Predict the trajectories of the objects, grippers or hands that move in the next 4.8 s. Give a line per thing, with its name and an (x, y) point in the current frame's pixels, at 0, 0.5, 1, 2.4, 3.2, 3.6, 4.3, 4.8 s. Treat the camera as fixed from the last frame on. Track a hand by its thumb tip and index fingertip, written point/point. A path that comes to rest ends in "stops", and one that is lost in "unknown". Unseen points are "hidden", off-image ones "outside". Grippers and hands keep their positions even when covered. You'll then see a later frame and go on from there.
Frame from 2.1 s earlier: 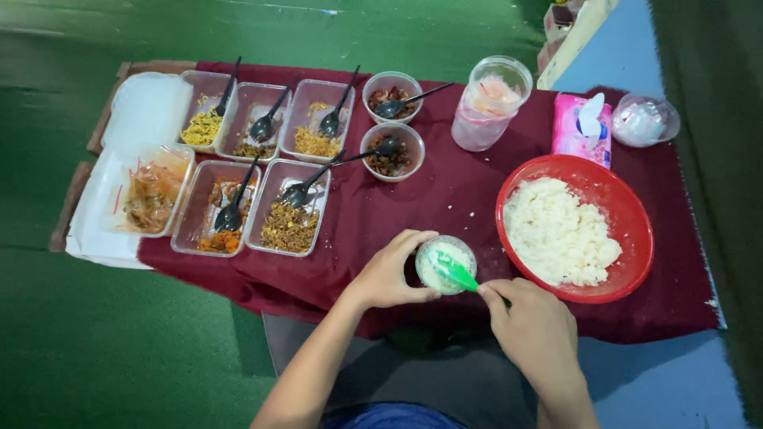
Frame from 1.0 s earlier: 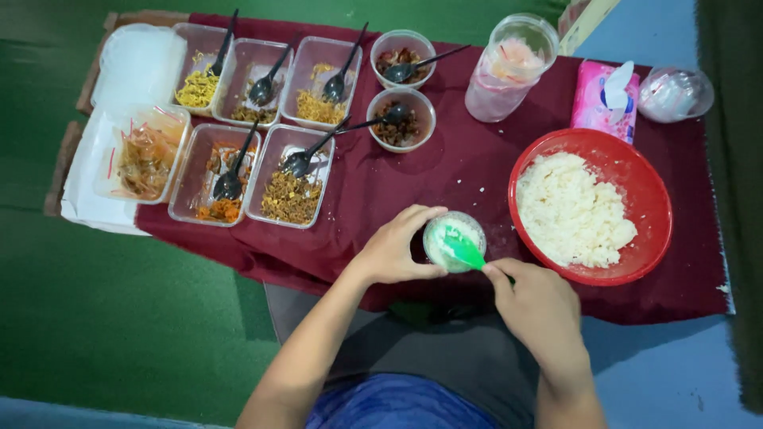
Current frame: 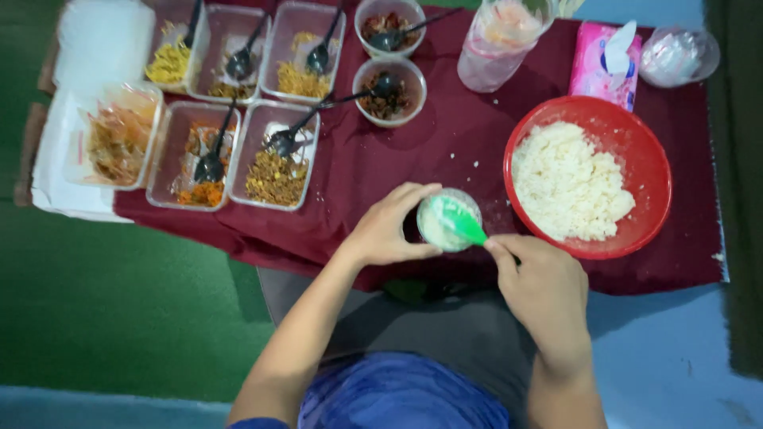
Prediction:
right hand: (494, 241)/(490, 243) (485, 245)/(484, 252) (488, 229)/(485, 231) (478, 246)/(475, 247) (486, 243)/(478, 244) (482, 238)/(474, 242) (484, 244)/(480, 255) (489, 257)/(482, 256)

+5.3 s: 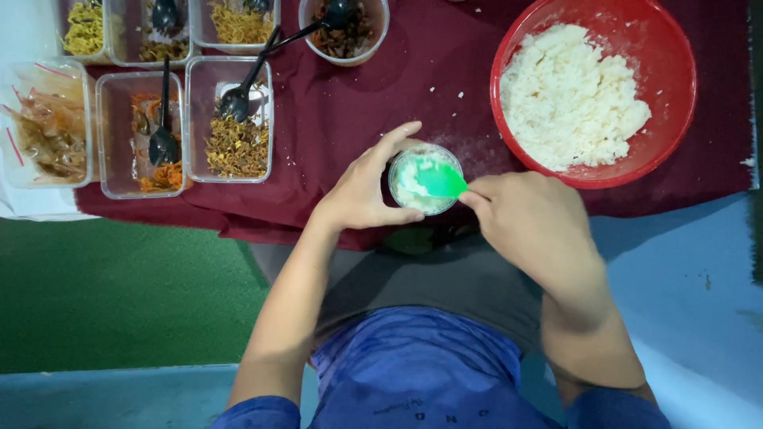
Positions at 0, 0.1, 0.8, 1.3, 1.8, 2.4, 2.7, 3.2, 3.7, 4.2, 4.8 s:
green plastic spoon: (451, 182) (454, 178) (461, 185) (448, 184) (447, 183) (457, 198) (451, 202) (448, 171) (456, 170) (459, 185) (445, 181)
left hand: (422, 221)/(420, 122) (422, 220)/(418, 125) (424, 217)/(413, 122) (427, 220)/(420, 123) (420, 224)/(423, 128) (417, 213)/(415, 121) (417, 211)/(417, 122) (418, 213)/(414, 119) (418, 216)/(418, 124) (415, 208)/(412, 119) (412, 203)/(413, 119)
right hand: (472, 191)/(472, 205) (478, 188)/(472, 196) (478, 199)/(477, 209) (465, 198)/(468, 211) (467, 192)/(474, 207) (481, 206)/(481, 220) (474, 213)/(472, 218) (468, 180)/(472, 193) (480, 175)/(483, 186) (483, 193)/(479, 200) (467, 190)/(457, 192)

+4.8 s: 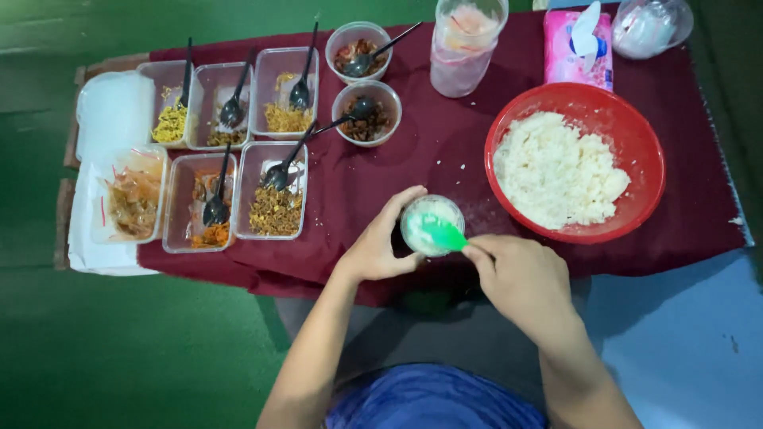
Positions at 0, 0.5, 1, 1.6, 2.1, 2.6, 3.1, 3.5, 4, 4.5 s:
left hand: (423, 258)/(422, 187) (429, 260)/(413, 182) (428, 256)/(408, 177) (430, 258)/(411, 178) (431, 260)/(412, 179) (431, 258)/(415, 181) (401, 209)/(402, 192) (400, 208)/(396, 205) (384, 200)/(394, 213) (388, 202)/(394, 193)
right hand: (470, 244)/(463, 247) (471, 239)/(463, 232) (461, 240)/(460, 239) (468, 233)/(470, 237) (469, 235)/(467, 236) (475, 247)/(466, 251) (477, 236)/(475, 234) stops

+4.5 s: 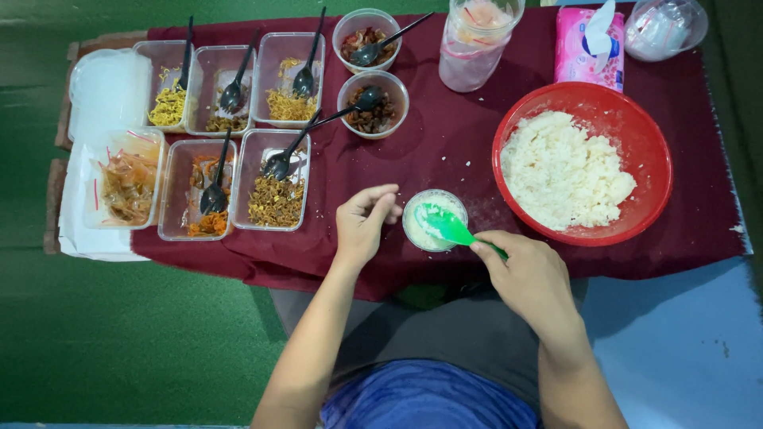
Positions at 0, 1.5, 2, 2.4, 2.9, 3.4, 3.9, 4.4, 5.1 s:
left hand: (392, 196)/(398, 188) (438, 267)/(430, 195) (440, 265)/(429, 195) (440, 265)/(427, 195) (437, 262)/(423, 186) (437, 258)/(424, 183) (439, 259)/(422, 188) (439, 257)/(422, 187) (432, 250)/(422, 180)
right hand: (479, 238)/(475, 236) (471, 249)/(469, 254) (482, 238)/(479, 243) (479, 244)/(480, 249) (484, 245)/(484, 244) (474, 243)/(473, 250) stops

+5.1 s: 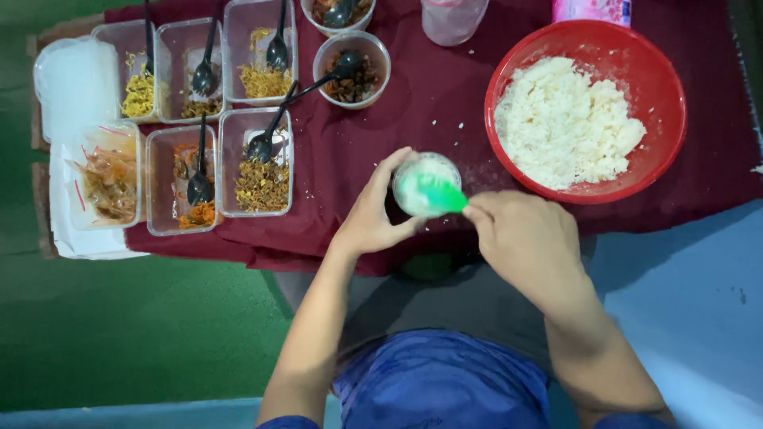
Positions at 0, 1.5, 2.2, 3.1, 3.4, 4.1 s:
green plastic spoon: (452, 199) (437, 211) (445, 187) (440, 194) stops
left hand: (427, 221)/(409, 147) (430, 226)/(403, 146) (423, 220)/(398, 139) (422, 216)/(398, 138) (429, 219)/(401, 140) (429, 221)/(393, 142)
right hand: (473, 207)/(467, 214) (460, 214)/(450, 214) (460, 197)/(460, 201) (463, 204)/(455, 200) (466, 202)/(458, 200) (465, 206)/(459, 206)

